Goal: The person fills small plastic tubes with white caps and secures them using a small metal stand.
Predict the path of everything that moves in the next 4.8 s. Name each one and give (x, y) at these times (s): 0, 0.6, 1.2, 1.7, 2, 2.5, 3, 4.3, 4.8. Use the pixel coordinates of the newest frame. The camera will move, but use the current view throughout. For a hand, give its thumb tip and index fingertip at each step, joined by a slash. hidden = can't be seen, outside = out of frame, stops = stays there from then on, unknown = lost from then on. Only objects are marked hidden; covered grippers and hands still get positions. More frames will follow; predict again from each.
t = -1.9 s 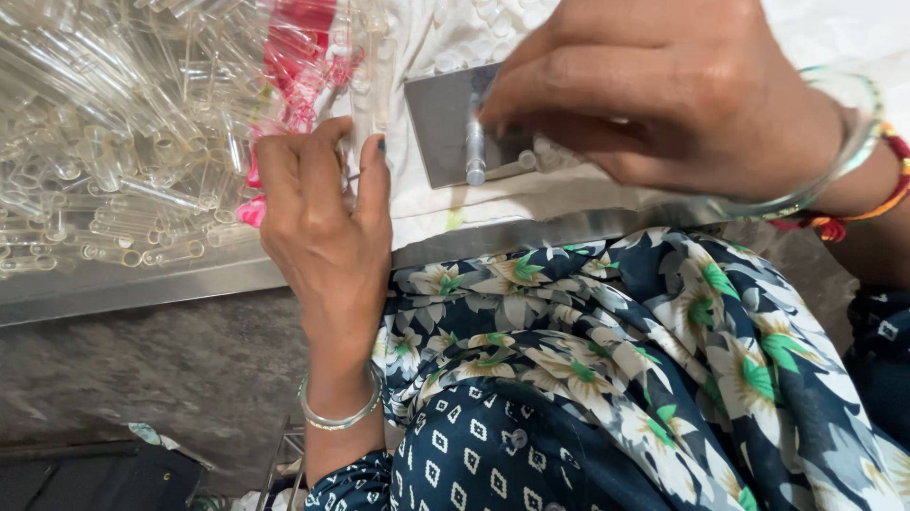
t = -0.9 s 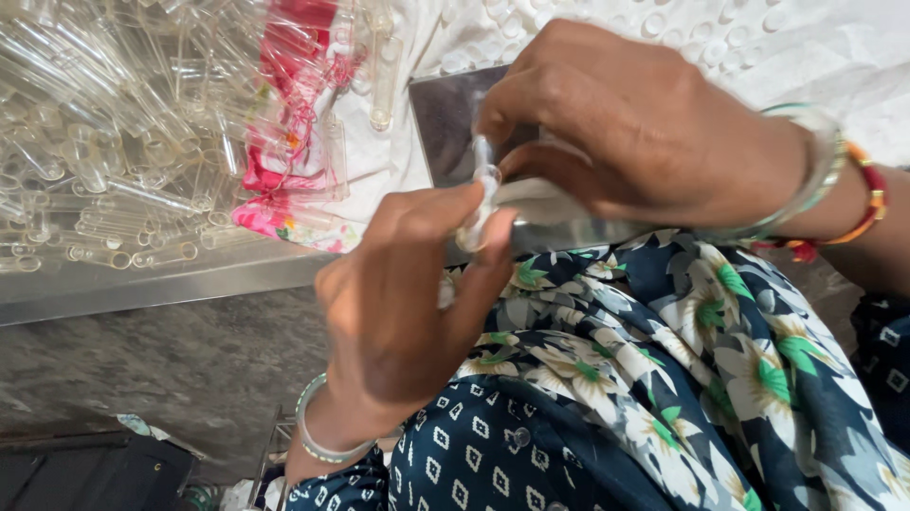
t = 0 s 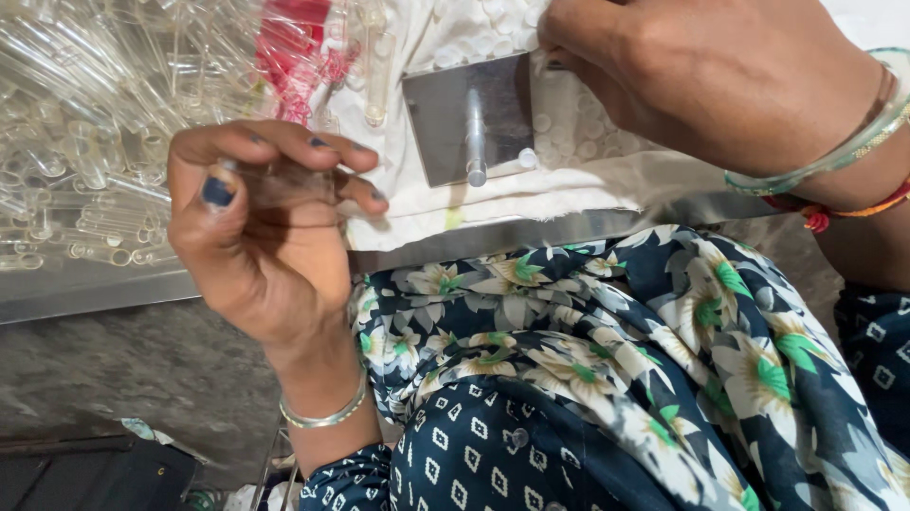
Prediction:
bunch of capped clear tubes: (291, 185) (362, 154) (357, 245) (375, 280) (422, 278) (453, 217) (249, 134) (470, 209) (350, 180)
clear plastic tube: (377, 81) (383, 103) (399, 165) (423, 193) (463, 198) (482, 163) hidden hidden hidden
left hand: (265, 176)/(286, 165) (385, 125)/(362, 116) (402, 190)/(370, 178) (431, 213)/(392, 187) (479, 220)/(440, 192) (512, 168)/(466, 162) (316, 74)/(307, 74) (502, 173)/(472, 175) (395, 166)/(365, 135)
right hand: (574, 64)/(557, 35) (564, 71)/(554, 37) (575, 41)/(562, 26) (545, 175)/(502, 167) (517, 161)/(511, 137) (596, 40)/(550, 20) (550, 69)/(561, 37) (598, 32)/(549, 22) (605, 26)/(579, 24)

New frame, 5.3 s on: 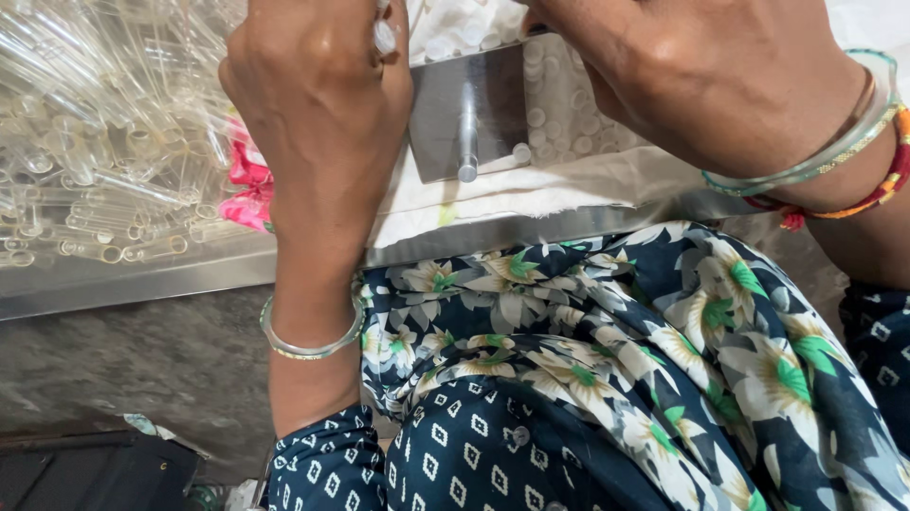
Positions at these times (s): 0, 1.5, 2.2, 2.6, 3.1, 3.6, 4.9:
bunch of capped clear tubes: (384, 34) (466, 219) (365, 43) (358, 87) (416, 295) (523, 256) (326, 203)
clear plastic tube: hidden hidden hidden (381, 11) (452, 205) (498, 159) hidden
small white cap: hidden hidden (473, 151) (479, 170) (482, 169) hidden hidden
left hand: outside/(371, 9) (518, 177)/(476, 163) (375, 1)/outside (375, 48)/(349, 18) (454, 220)/(430, 196) (538, 168)/(502, 178) (387, 136)/(354, 98)
right hand: (597, 5)/outside (589, 59)/(564, 51) (529, 141)/(495, 121) (570, 187)/(490, 173) (505, 172)/(500, 128) (625, 54)/(582, 34) (541, 214)/(511, 185)

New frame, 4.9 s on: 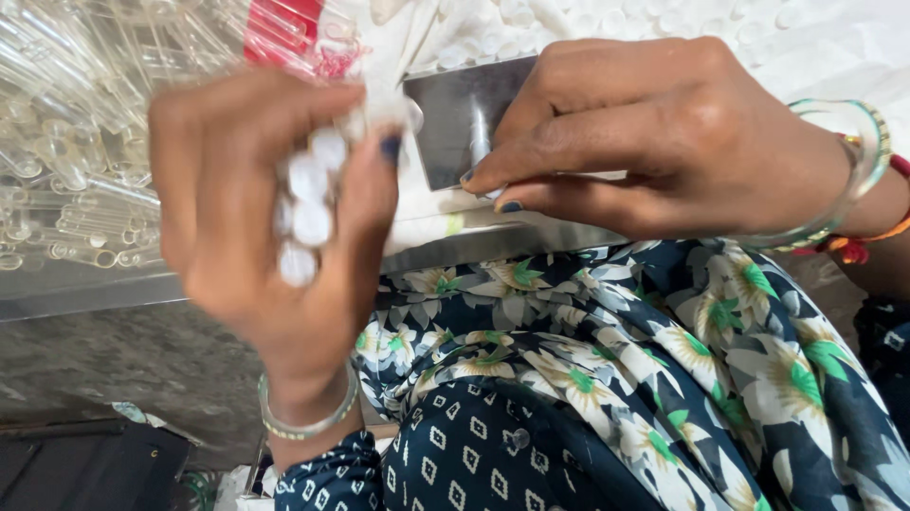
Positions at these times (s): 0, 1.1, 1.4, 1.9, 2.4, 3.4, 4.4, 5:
bunch of capped clear tubes: (306, 203) (457, 255) (456, 277) (393, 48) (355, 310) (511, 251) (335, 32) (359, 26)
clear plastic tube: (387, 114) (491, 187) (482, 192) hidden hidden hidden hidden hidden
clear plastic tube: hidden hidden hidden hidden (430, 209) (499, 160) hidden hidden
left hand: (367, 135)/(331, 97) (524, 197)/(483, 190) (535, 204)/(496, 206) (394, 28)/(362, 10) (411, 237)/(378, 210) (527, 191)/(506, 174) (364, 5)/(332, 22) (371, 8)/outside
right hand: (523, 212)/(492, 184) (590, 93)/(560, 55) (592, 58)/(572, 48) (553, 191)/(519, 172) (509, 216)/(495, 169) (588, 88)/(596, 70) (534, 216)/(503, 182) (513, 211)/(491, 170)

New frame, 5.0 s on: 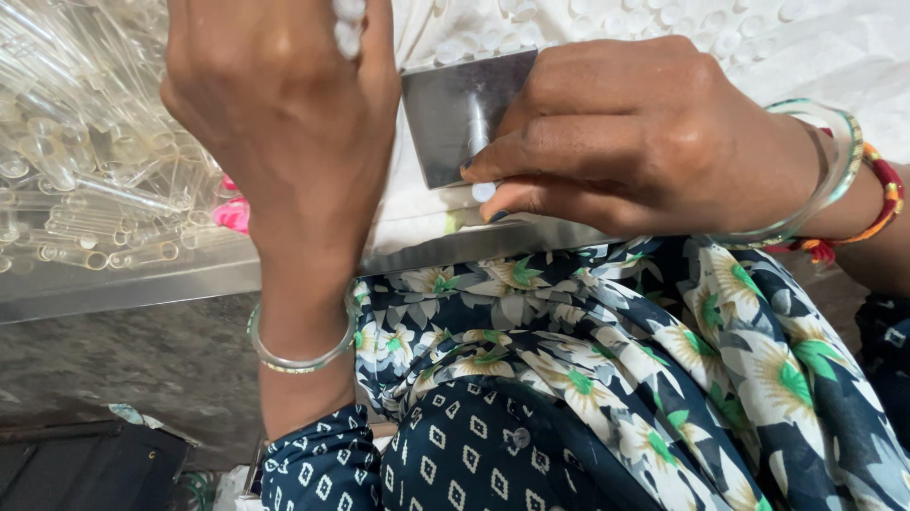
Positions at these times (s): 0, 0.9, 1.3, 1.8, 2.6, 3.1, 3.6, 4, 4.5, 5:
bunch of capped clear tubes: (348, 24) (391, 311) (495, 261) (491, 251) (344, 57) (294, 216) (376, 302) (449, 255) (449, 217) hidden
clear plastic tube: hidden (446, 228) (470, 167) (493, 172) hidden hidden hidden hidden hidden hidden
clear plastic tube: hidden hidden hidden hidden hidden (365, 150) (456, 224) (481, 176) (490, 159) hidden
small white cap: hidden hidden hidden hidden hidden (506, 186) (481, 186) (484, 198) (490, 172) hidden
left hand: (361, 5)/outside (432, 237)/(395, 213) (521, 179)/(473, 188) (531, 174)/(489, 186) (298, 76)/(305, 16) (383, 175)/(361, 145) (465, 256)/(425, 221) (494, 196)/(482, 178) (495, 184)/(483, 152) (168, 38)/outside
right hand: (505, 212)/(482, 171) (506, 191)/(487, 158) (575, 74)/(558, 44) (592, 86)/(579, 73) (565, 79)/(581, 50) (523, 202)/(516, 166) (500, 213)/(490, 168) (556, 167)/(555, 128) (584, 131)/(556, 104) (583, 114)/(560, 89)

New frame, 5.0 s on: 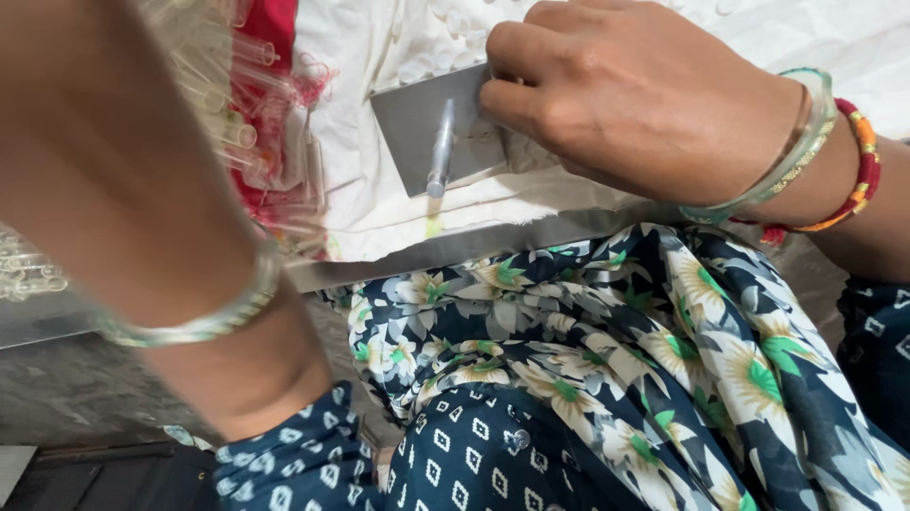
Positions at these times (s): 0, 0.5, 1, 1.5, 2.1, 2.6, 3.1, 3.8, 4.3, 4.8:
bunch of capped clear tubes: hidden hidden hidden (328, 150) (451, 190) (453, 173) (194, 149) (324, 301) (421, 236) (361, 261)
clear plastic tube: hidden hidden hidden hidden hidden (265, 58) (249, 72) (362, 205) (435, 175) hidden
left hand: (157, 85)/(99, 26) (104, 78)/(71, 6) (171, 98)/(131, 60) (338, 170)/(307, 131) (475, 174)/(451, 154) (479, 150)/(443, 140) (240, 120)/(220, 86) (388, 208)/(343, 183) (472, 166)/(431, 182) (395, 197)/(366, 188)
right hand: (552, 115)/(525, 94) (554, 120)/(526, 82) (492, 118)/(457, 96) (472, 207)/(436, 173) (513, 106)/(499, 82) (537, 39)/(528, 26) (530, 40)/(535, 27) (521, 191)/(452, 176) (527, 71)/(466, 51) (549, 3)/(502, 2)

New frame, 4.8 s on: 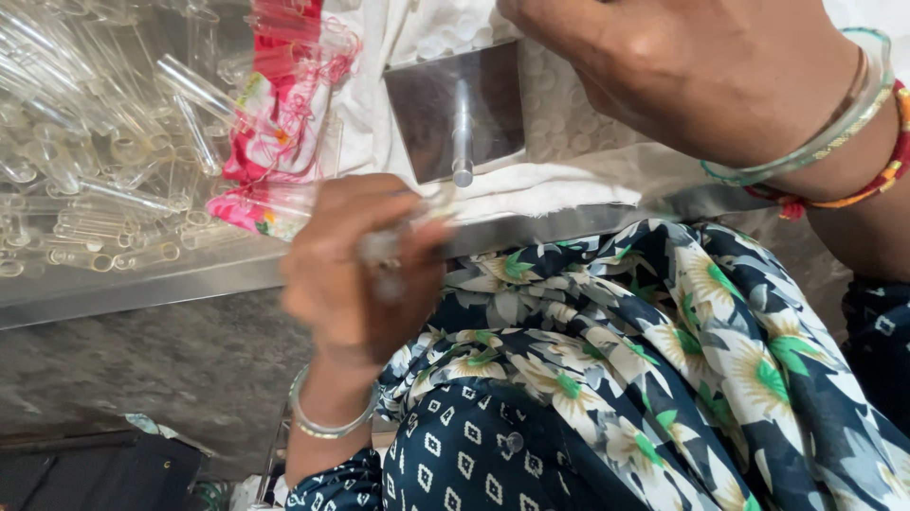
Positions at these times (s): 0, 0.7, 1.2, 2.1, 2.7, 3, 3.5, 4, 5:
bunch of capped clear tubes: (384, 263) (214, 169) (418, 276) (416, 229) (222, 71) (246, 186) (453, 277) (445, 218) (303, 57)
clear plastic tube: hidden (221, 88) (460, 210) (451, 190) hidden hidden hidden hidden hidden
clear plastic tube: hidden hidden hidden hidden hidden (319, 78) (467, 197) (471, 168) hidden
small white cap: hidden hidden hidden hidden (466, 157) (466, 178) (469, 166) (471, 184) hidden
left hand: (422, 198)/(395, 187) (250, 111)/(224, 107) (473, 212)/(441, 189) (477, 178)/(433, 175) (204, 55)/(167, 57) (294, 115)/(267, 87) (483, 203)/(458, 187) (507, 166)/(461, 152) (347, 41)/(312, 17)
right hand: (590, 10)/(543, 5) (501, 195)/(471, 166) (501, 187)/(485, 150) (591, 10)/(599, 10) (505, 163)/(473, 131) (489, 199)/(463, 162) (511, 157)/(489, 118) (540, 87)/(484, 51) (571, 18)/outside

